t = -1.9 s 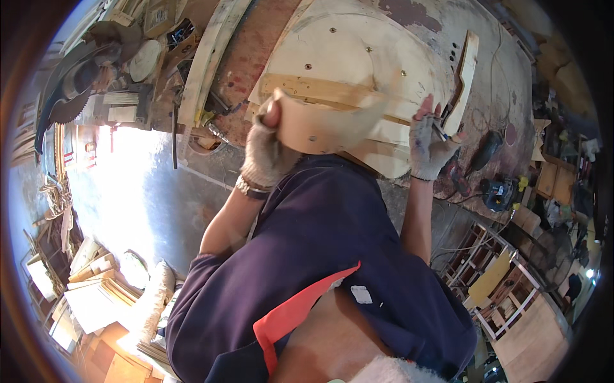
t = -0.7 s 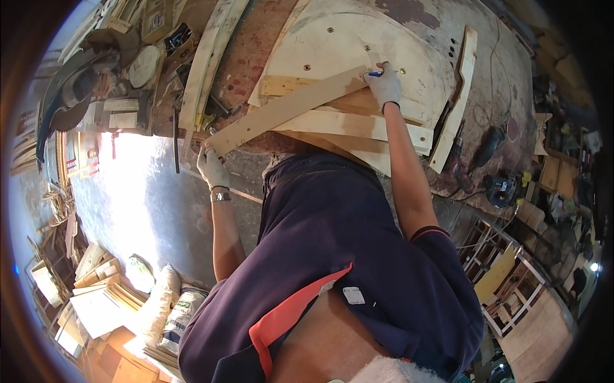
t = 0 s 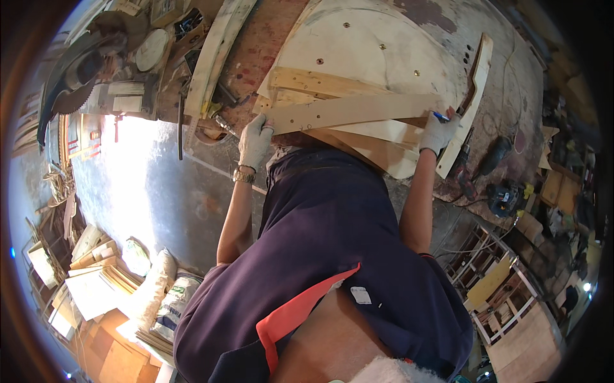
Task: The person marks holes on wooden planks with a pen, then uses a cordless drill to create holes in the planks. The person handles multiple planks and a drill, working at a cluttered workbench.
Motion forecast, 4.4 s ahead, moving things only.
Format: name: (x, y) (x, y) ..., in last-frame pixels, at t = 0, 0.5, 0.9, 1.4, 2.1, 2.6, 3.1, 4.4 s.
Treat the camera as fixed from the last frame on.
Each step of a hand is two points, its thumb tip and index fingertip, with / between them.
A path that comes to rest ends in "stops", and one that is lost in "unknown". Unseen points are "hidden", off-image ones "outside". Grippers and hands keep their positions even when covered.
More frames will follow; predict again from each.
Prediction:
thin brown template strip with holes: (353, 109) (359, 128) (354, 124) stops
blue and white pen: (439, 117) (446, 158) (435, 158) (436, 156) (442, 156) (445, 158) stops
left hand: (269, 122)/(265, 127) (285, 134)/(269, 127) (272, 127)/(266, 121) (271, 125)/(266, 108) (259, 126)/(262, 105) (267, 126)/(263, 116) (278, 121)/(263, 124) (295, 120)/(270, 114)
right hand: (431, 109)/(447, 108) (439, 149)/(448, 147) (432, 149)/(441, 149) (435, 147)/(440, 144) (437, 147)/(441, 142) (439, 151)/(442, 145) (443, 149)/(447, 143) (443, 149)/(447, 144)

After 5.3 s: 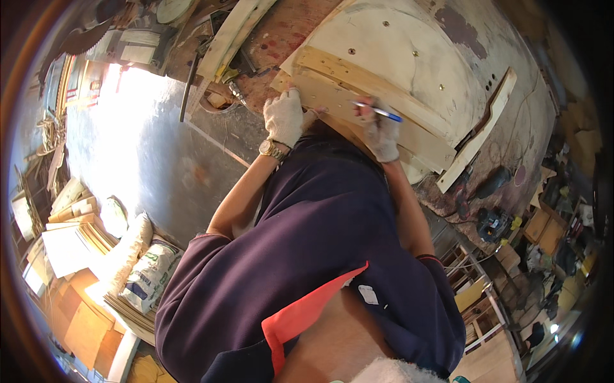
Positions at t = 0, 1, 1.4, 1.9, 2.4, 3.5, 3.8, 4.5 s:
thin brown template strip with holes: (357, 117) (375, 118) (374, 118) (382, 120) (389, 123) (388, 124) (390, 125) (371, 107)
blue and white pen: (381, 112) (331, 96) (332, 96) (354, 92) (363, 107) (361, 108) (366, 103) (381, 107)
left hand: (323, 110)/(293, 93) (313, 111)/(291, 86) (309, 110)/(293, 90) (318, 110)/(297, 98) (325, 109)/(294, 95) (325, 109)/(289, 84) (319, 108)/(291, 90) (301, 94)/(301, 68)
right hand: (362, 105)/(360, 99) (318, 96)/(322, 92) (318, 96)/(321, 89) (337, 90)/(342, 93) (347, 102)/(353, 105) (346, 102)/(352, 104) (351, 97)/(356, 101) (366, 99)/(365, 102)

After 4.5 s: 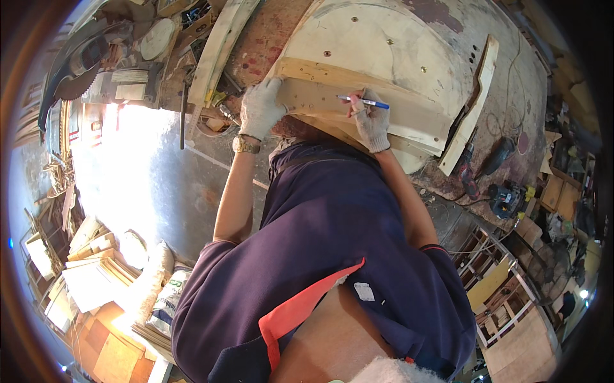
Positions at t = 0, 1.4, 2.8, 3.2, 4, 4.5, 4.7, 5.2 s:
thin brown template strip with holes: (357, 103) (339, 54) (287, 52) (295, 45) (319, 41) (360, 55) (409, 118) (458, 167)
blue and white pen: (366, 101) (333, 107) (303, 105) (389, 122) (449, 160) (421, 141) (435, 155) (469, 191)
left hand: (288, 104)/(282, 79) (294, 93)/(268, 84) (263, 102)/(231, 89) (260, 103)/(237, 89) (276, 96)/(251, 85) (312, 114)/(294, 94) (333, 146)/(318, 113) (363, 185)/(355, 150)
right hand: (349, 97)/(349, 99) (320, 103)/(325, 100) (289, 105)/(296, 103) (375, 115)/(378, 115) (441, 148)/(440, 147) (420, 121)/(410, 116) (418, 116)/(396, 105) (465, 170)/(464, 162)

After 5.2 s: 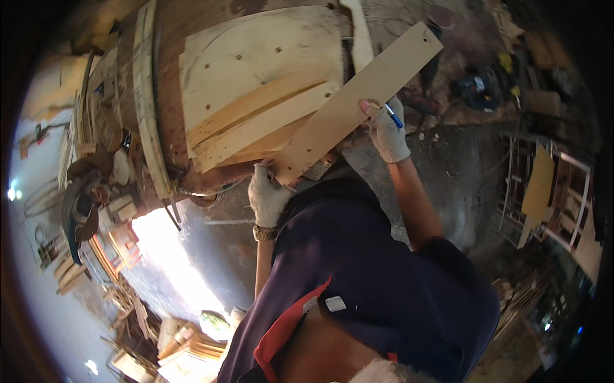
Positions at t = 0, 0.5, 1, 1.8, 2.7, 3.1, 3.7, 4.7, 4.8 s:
thin brown template strip with holes: (353, 103) (420, 194) (416, 232) (493, 251) (549, 206) (540, 201) (540, 201) hidden hidden
blue and white pen: (391, 114) (451, 220) (461, 260) (476, 290) (505, 219) (511, 194) (512, 207) (409, 254) (405, 252)
left hand: (298, 181)/(269, 160) (322, 202)/(309, 176) (323, 214)/(322, 193) (467, 210)/(483, 199) (525, 172)/(530, 158) (507, 192)/(511, 180) (478, 232)/(474, 222) (411, 264)/(406, 260) (407, 262)/(404, 260)
right hand: (364, 100)/(363, 92) (451, 200)/(452, 191) (464, 250)/(461, 244) (481, 283)/(481, 282) (525, 223)/(525, 219) (516, 192)/(513, 188) (511, 208)/(506, 208) (409, 267)/(410, 262) (405, 265)/(406, 260)

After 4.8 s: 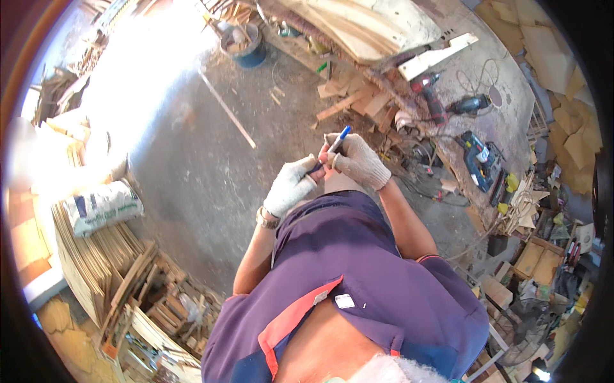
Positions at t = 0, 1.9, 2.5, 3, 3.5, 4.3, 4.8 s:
red and black cordless drill: (431, 96) (431, 96) (428, 98) (434, 81) outside outside outside
pale curved wooden plank: (360, 21) (353, 11) outside outside stops
yellow-brown wooden plank: hidden (338, 0) outside stops
left hand: (320, 172)/(317, 171) (353, 24)/(368, 9) (353, 14)/outside (358, 21)/(361, 22) outside outside outside

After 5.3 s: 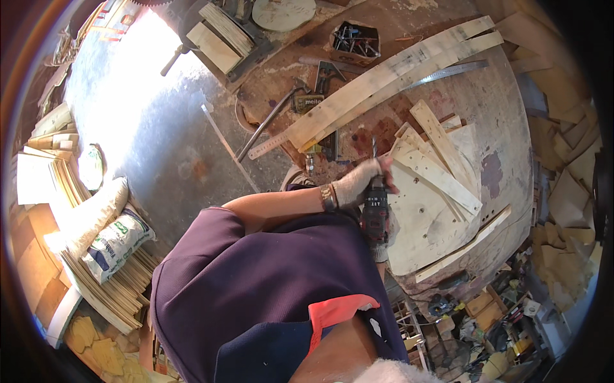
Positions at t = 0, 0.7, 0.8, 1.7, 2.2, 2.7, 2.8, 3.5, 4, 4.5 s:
red and black cordless drill: (375, 211) (375, 218) (368, 219) (366, 214) (341, 202) (324, 187) (324, 187) (349, 213) (348, 217) (345, 219)
left hand: (390, 162)/(389, 175) (392, 188)/(391, 194) (385, 188)/(384, 193) (381, 179)/(388, 188) (371, 177)/(377, 185) (369, 183)/(365, 184) (369, 183)/(365, 183) (377, 172)/(389, 180) (389, 200)/(385, 198) (381, 202)/(376, 198)
right hand: (359, 218)/(375, 205) (368, 216)/(377, 206) (369, 214)/(376, 206) (369, 214)/(374, 209) (355, 215)/(368, 205) (351, 209)/(361, 200) (351, 209)/(360, 200) (367, 223)/(376, 219) stops

